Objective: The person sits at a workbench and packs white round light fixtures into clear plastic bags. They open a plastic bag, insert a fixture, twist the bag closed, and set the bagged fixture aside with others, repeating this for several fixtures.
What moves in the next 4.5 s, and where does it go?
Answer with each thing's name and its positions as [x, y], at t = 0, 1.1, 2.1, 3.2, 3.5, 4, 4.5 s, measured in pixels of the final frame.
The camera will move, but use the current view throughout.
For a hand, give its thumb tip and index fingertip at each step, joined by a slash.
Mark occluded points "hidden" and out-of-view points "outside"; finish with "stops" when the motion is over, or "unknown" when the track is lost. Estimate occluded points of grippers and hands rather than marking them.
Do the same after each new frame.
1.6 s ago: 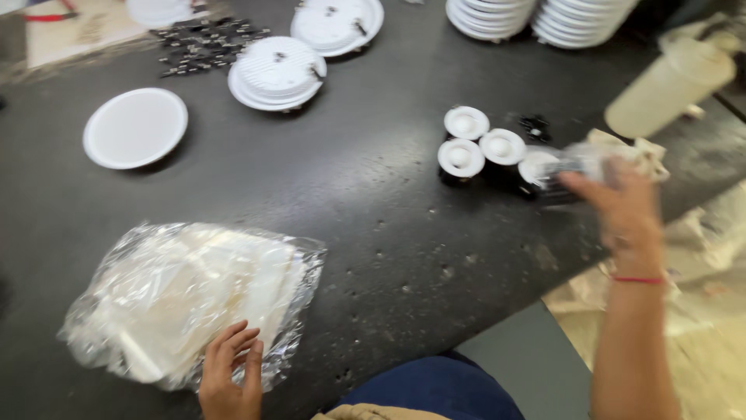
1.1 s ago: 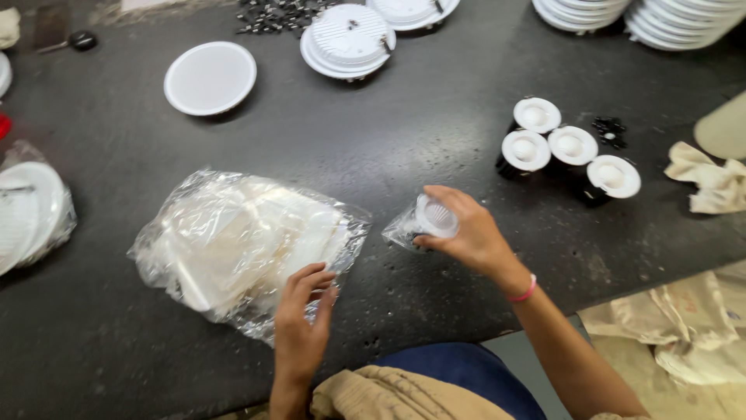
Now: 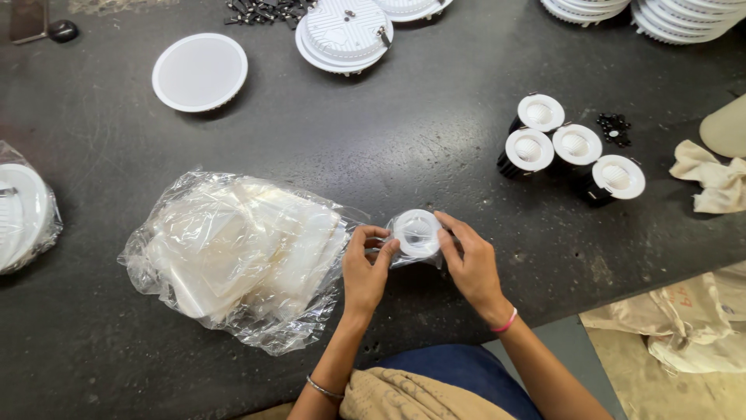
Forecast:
white round light fixture in a clear bag: [416, 234] [415, 238] [724, 205] stops
left hand: [396, 242]/[386, 236] [386, 248]/[389, 237] [351, 237]/[286, 200] [296, 278]/[250, 257] [304, 275]/[297, 270] [286, 267]/[277, 255] [330, 270]/[323, 268]
right hand: [440, 233]/[439, 212] [442, 232]/[439, 225] [417, 265]/[435, 183] [603, 167]/[622, 161] [354, 287]/[347, 279] [345, 263]/[339, 255] [348, 256]/[351, 247]

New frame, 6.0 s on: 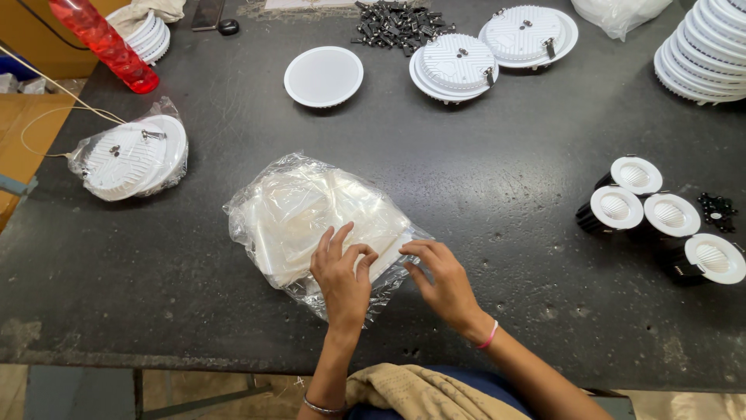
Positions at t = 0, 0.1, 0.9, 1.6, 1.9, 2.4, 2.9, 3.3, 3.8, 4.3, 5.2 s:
white round light fixture with black body: [614, 209] [614, 209] [614, 209] [614, 209] [614, 209] [614, 209] [602, 207] [603, 210] [563, 236] [537, 262] [489, 284]
small clear plastic bag: hidden hidden [426, 264] [460, 309] [454, 279] [449, 238] [457, 244] [466, 240] [478, 247] [480, 267] [448, 262]
left hand: [375, 255]/[371, 255] [371, 255]/[371, 253] [388, 261]/[384, 254] [407, 275]/[414, 292] [410, 259]/[413, 271] [409, 265]/[429, 237] [415, 249]/[440, 218] [422, 260]/[453, 227] [436, 262]/[463, 227] [444, 269]/[475, 226] [467, 304]/[500, 258]
right hand: [406, 267]/[403, 250] [408, 267]/[405, 249] [457, 237]/[459, 234] [477, 233]/[468, 235] [481, 241]/[477, 240] [545, 212]/[553, 196] [578, 216]/[631, 194] [574, 222]/[632, 203] [542, 251]/[581, 218] [565, 288]/[547, 237] [477, 308]/[498, 265]

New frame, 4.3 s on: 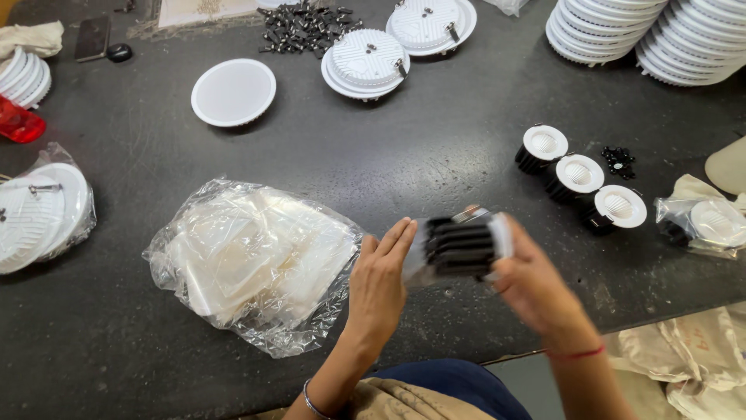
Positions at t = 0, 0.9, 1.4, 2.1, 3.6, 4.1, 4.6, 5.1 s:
white round light fixture with black body: [466, 245] [431, 274] [439, 271] [442, 241] [427, 246] [423, 240] [412, 239] [378, 242]
small clear plastic bag: [420, 259] [391, 260] [395, 262] [424, 233] [399, 229] [400, 227] [393, 229] [369, 230]
left hand: [387, 269]/[407, 221] [415, 298]/[436, 247] [414, 303]/[447, 257] [412, 285]/[400, 259] [431, 261]/[424, 237] [431, 256]/[426, 249] [419, 263]/[418, 258] [398, 270]/[398, 268]
right hand: [494, 265]/[475, 217] [427, 299]/[440, 252] [429, 285]/[447, 254] [464, 249]/[452, 241] [426, 274]/[449, 237] [428, 272]/[437, 257] [422, 262]/[423, 256] [397, 271]/[390, 249]

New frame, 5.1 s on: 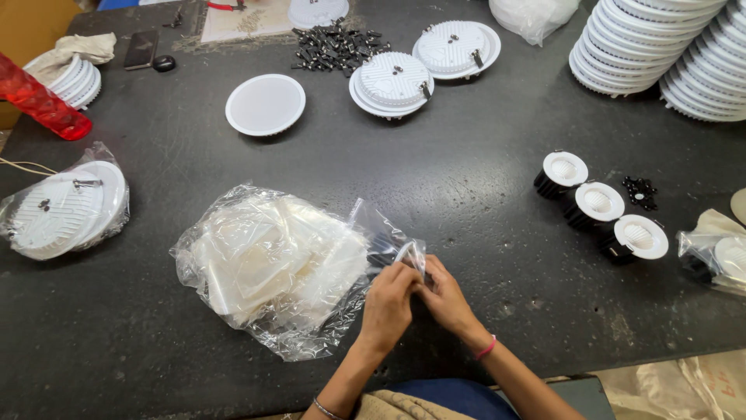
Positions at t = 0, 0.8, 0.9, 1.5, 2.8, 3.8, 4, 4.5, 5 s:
white round light fixture with black body: [396, 254] [430, 283] [432, 281] [426, 273] [426, 279] stops
small clear plastic bag: [387, 243] [422, 271] [422, 271] [416, 261] [423, 273] [429, 280] [431, 273] [428, 281] [429, 284]
left hand: [414, 284]/[415, 281] [419, 316]/[416, 310] [417, 316]/[406, 310] [417, 294]/[408, 291] [415, 306]/[417, 263] [386, 263]/[394, 252] [388, 268]/[399, 258] [379, 282]/[384, 268] [410, 289]/[404, 275]
right hand: [412, 285]/[406, 262] [472, 305]/[475, 291] [473, 303]/[480, 279] [452, 274]/[455, 269] [443, 284]/[441, 254] [454, 265]/[464, 261] [469, 275]/[478, 270] [481, 268]/[472, 263] [453, 277]/[443, 266]

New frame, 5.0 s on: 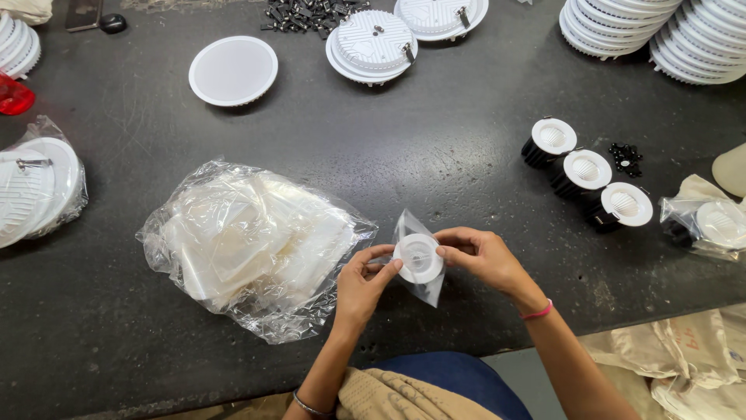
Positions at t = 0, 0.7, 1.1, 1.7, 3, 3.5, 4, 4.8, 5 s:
white round light fixture with black body: [417, 258] [420, 263] [421, 261] [418, 263] [417, 262] [416, 261] [418, 262] [440, 243] [439, 244]
small clear plastic bag: [417, 258] [416, 263] [416, 262] [413, 264] [415, 263] [413, 262] [417, 263] [437, 243] [437, 244]
left hand: [398, 264]/[392, 249] [392, 272]/[386, 249] [395, 274]/[389, 257] [377, 281]/[388, 269] [389, 266]/[377, 261] [377, 258]/[389, 252] [395, 271]/[390, 261] [418, 247]/[417, 238] [424, 251]/[420, 240]
right hand: [441, 250]/[432, 239] [447, 251]/[438, 245] [447, 252]/[443, 241] [445, 252]/[443, 240] [443, 257]/[441, 244] [448, 264]/[436, 246] [443, 258]/[438, 249] [432, 271]/[438, 215] [431, 271]/[435, 218]

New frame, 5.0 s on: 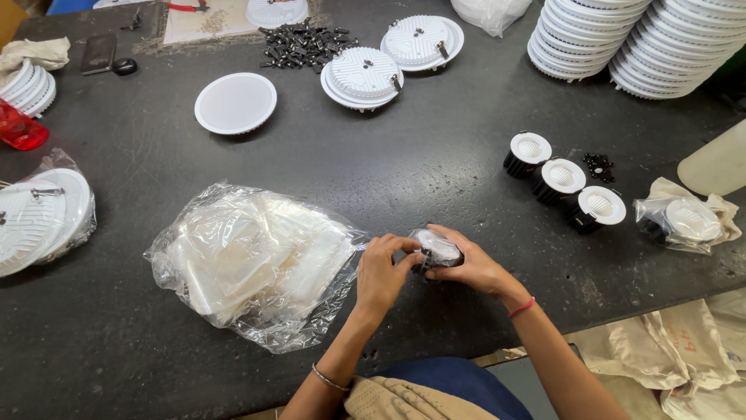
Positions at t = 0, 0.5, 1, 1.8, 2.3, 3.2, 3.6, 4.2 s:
white round light fixture with black body: [435, 250] [438, 256] [437, 264] [426, 288] [629, 171] hidden hidden hidden
small clear plastic bag: [432, 250] [437, 256] [437, 266] [424, 293] [624, 167] hidden hidden hidden
left hand: [421, 256]/[416, 246] [421, 260]/[430, 249] [427, 275]/[429, 264] [415, 303]/[415, 282] [356, 292]/[352, 281] [285, 267]/[266, 253] [286, 279]/[277, 279] [337, 295]/[333, 267]
right hand: [429, 277]/[430, 227] [433, 286]/[427, 233] [438, 294]/[411, 241] [422, 319]/[409, 257] [599, 177]/[637, 134] [486, 208]/[484, 189] [343, 279]/[325, 269] [345, 276]/[359, 272]

